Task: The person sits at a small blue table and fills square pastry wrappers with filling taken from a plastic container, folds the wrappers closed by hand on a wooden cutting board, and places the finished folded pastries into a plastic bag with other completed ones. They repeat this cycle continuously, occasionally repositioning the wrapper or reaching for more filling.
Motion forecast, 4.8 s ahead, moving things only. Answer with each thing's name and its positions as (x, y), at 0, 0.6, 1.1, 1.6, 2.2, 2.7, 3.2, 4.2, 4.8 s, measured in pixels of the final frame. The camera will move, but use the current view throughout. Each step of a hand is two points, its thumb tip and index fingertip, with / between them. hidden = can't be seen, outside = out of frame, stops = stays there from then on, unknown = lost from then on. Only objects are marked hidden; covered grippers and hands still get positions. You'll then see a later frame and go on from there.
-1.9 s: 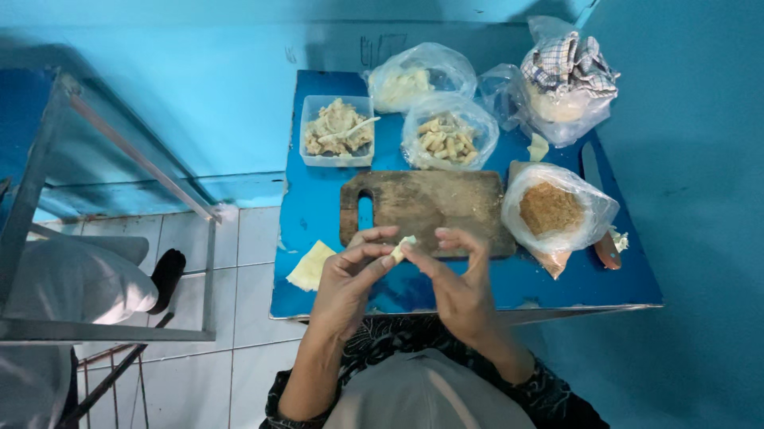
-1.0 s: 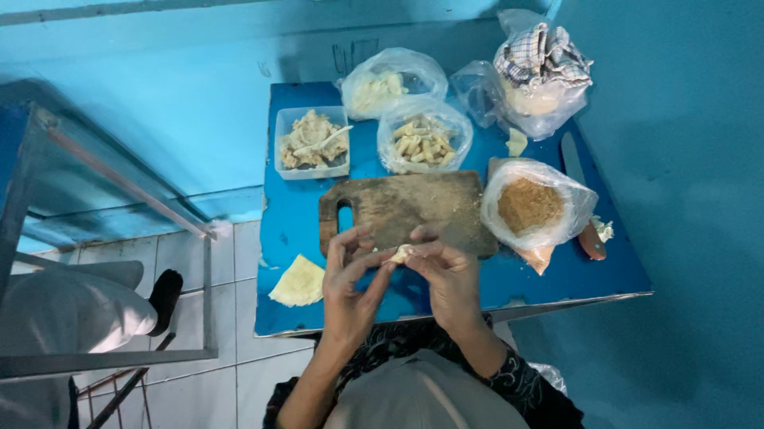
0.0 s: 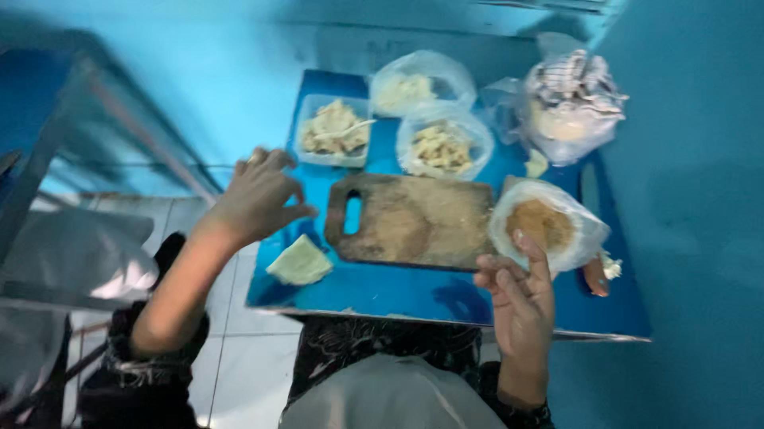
stack of pale yellow pastry wrappers: (300, 262) (322, 267) (464, 201) (407, 207) (378, 277) (405, 239) (390, 239) (385, 247) (384, 253)
left hand: (306, 215)/(296, 204) (303, 279)/(291, 259) (274, 164)/(260, 144) (310, 180)/(273, 149) (289, 210)/(268, 182) (346, 229)/(343, 210) (364, 234)/(373, 233) (369, 250)/(372, 244) (362, 256)/(367, 249)
right hand: (504, 272)/(516, 235) (311, 287)/(309, 218) (444, 211)/(484, 161) (381, 225)/(407, 169) (377, 289)/(382, 245) (419, 238)/(434, 191) (394, 234)/(421, 184) (384, 259)/(400, 227) (383, 263)/(401, 227)

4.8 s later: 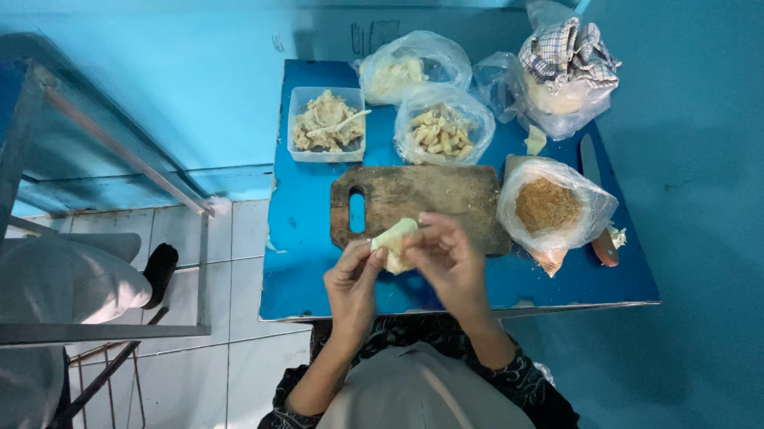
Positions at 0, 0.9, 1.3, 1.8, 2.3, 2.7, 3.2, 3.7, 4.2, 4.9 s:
stack of pale yellow pastry wrappers: (395, 244) (386, 239) (360, 233) (331, 231) (330, 231) (325, 231) (325, 235) (329, 236) (362, 232) (372, 225)
thin torn pastry wrapper: hidden (404, 233) (431, 218) (377, 212) (381, 222) (374, 224) (384, 205) (374, 207) (385, 204) (385, 204)
left hand: (383, 252)/(387, 245) (377, 254)/(377, 242) (338, 241)/(342, 236) (310, 242)/(311, 237) (311, 243)/(311, 237) (304, 242)/(305, 237) (303, 246)/(304, 241) (310, 247)/(310, 242) (354, 242)/(356, 234) (381, 232)/(371, 221)
right hand: (406, 258)/(421, 220) (411, 249)/(436, 209) (445, 208)/(454, 184) (378, 238)/(386, 189) (401, 212)/(404, 181) (376, 212)/(373, 177) (398, 189)/(396, 150) (385, 216)/(375, 192) (377, 247)/(378, 222) (398, 229)/(409, 197)

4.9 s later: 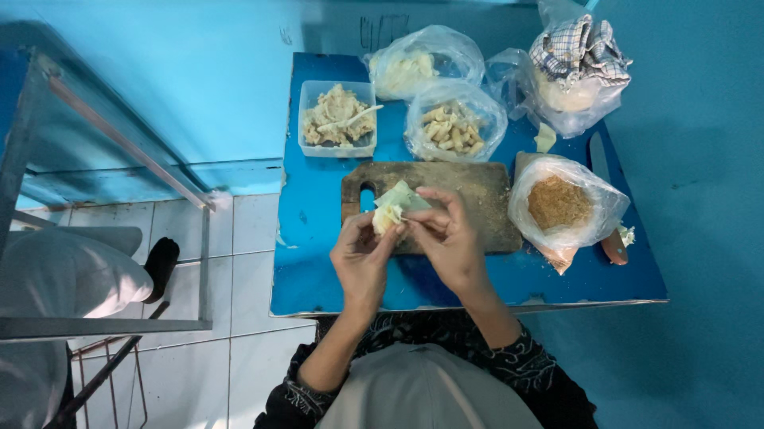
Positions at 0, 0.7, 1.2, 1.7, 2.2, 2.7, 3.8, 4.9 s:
stack of pale yellow pastry wrappers: (386, 220) (336, 222) (334, 223) (341, 226) (347, 228) (372, 232) (386, 236) (345, 245)
thin pale pastry wrapper: hidden (450, 191) (400, 210) (402, 212) (401, 212) (406, 209) (406, 209) hidden
left hand: (395, 227)/(385, 216) (321, 229)/(318, 223) (321, 230)/(320, 224) (328, 233)/(325, 226) (335, 237)/(332, 227) (368, 242)/(366, 234) (381, 253)/(378, 240) (338, 258)/(323, 232)
right hand: (412, 225)/(423, 193) (462, 188)/(483, 167) (402, 234)/(391, 209) (414, 193)/(415, 167) (401, 188)/(388, 164) (386, 247)/(389, 218) (403, 248)/(423, 220) (409, 235)/(411, 218)

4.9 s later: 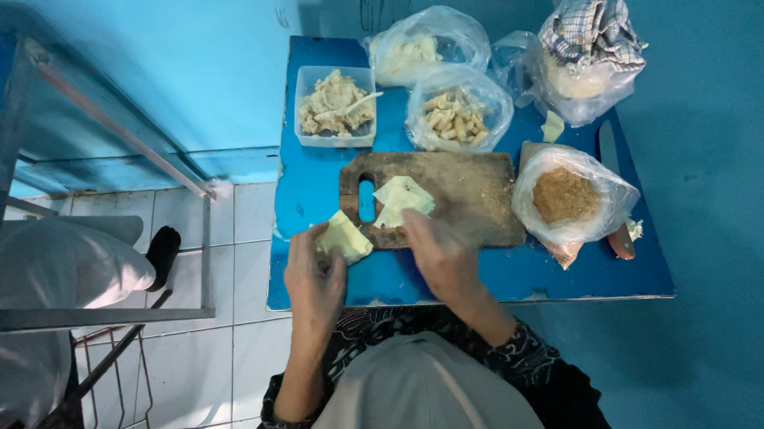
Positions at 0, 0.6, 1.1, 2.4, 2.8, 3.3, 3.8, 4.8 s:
stack of pale yellow pastry wrappers: (343, 238) (318, 234) stops
left hand: (335, 252)/(320, 225) (399, 244)/(395, 220) (424, 249)/(402, 223) (426, 255)/(406, 225) (426, 255)/(407, 227) (420, 261)/(398, 225) (400, 248)/(392, 227) (380, 241)/(376, 235)
right hand: (409, 228)/(410, 211) (410, 228)/(413, 175) (380, 118)/(357, 104) (431, 226)/(395, 203) (427, 201)/(394, 171) (559, 196)/(560, 147) (535, 214)/(530, 186) (399, 238)/(389, 212)

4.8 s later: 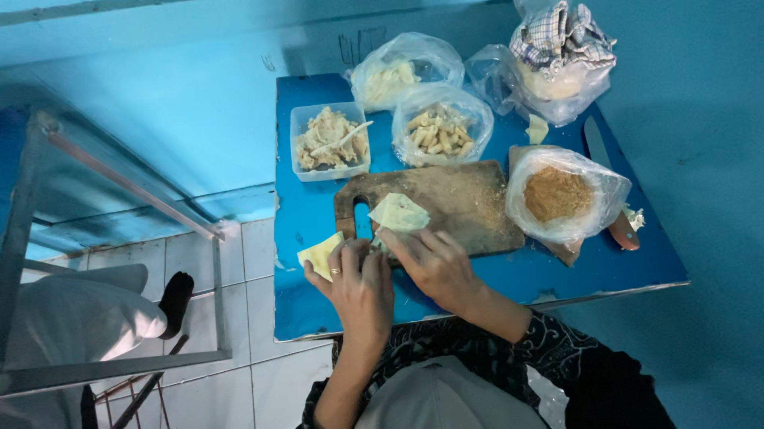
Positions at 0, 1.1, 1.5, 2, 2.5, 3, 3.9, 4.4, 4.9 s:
left hand: (383, 259)/(378, 254) (396, 246)/(388, 238) (392, 262)/(387, 257) (397, 248)/(388, 244) (388, 252)/(380, 245) (387, 234)/(379, 234) (387, 232)/(381, 223) (388, 231)/(385, 224) (389, 242)/(375, 201)
right hand: (401, 255)/(388, 230) (421, 236)/(422, 208) (412, 244)/(411, 231) (411, 240)/(413, 233) (412, 237)/(409, 230) (408, 234)/(410, 225) (406, 237)/(407, 227) (405, 235)/(408, 226) (402, 222)/(403, 213)

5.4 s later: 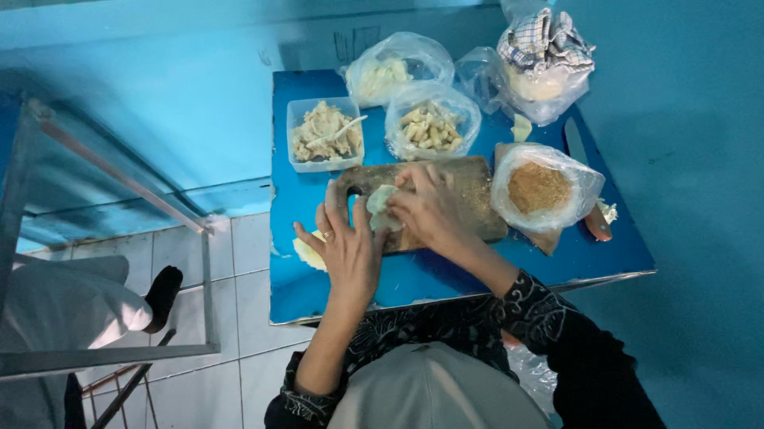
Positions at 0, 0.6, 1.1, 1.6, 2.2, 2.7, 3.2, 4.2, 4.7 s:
left hand: (383, 232)/(362, 199) (384, 232)/(362, 219) (367, 233)/(362, 225) (373, 233)/(366, 230) (376, 226)/(370, 227) (386, 222)/(383, 205) (386, 218)/(382, 205) (379, 216)/(376, 210) (378, 216)/(377, 212)
right hand: (391, 212)/(395, 203) (440, 129)/(446, 109) (524, 189)/(528, 179) (525, 187)/(539, 176) (394, 225)/(387, 216) (412, 212)/(417, 206) (411, 209)/(417, 204) (395, 207)/(390, 202) (400, 211)/(399, 204)

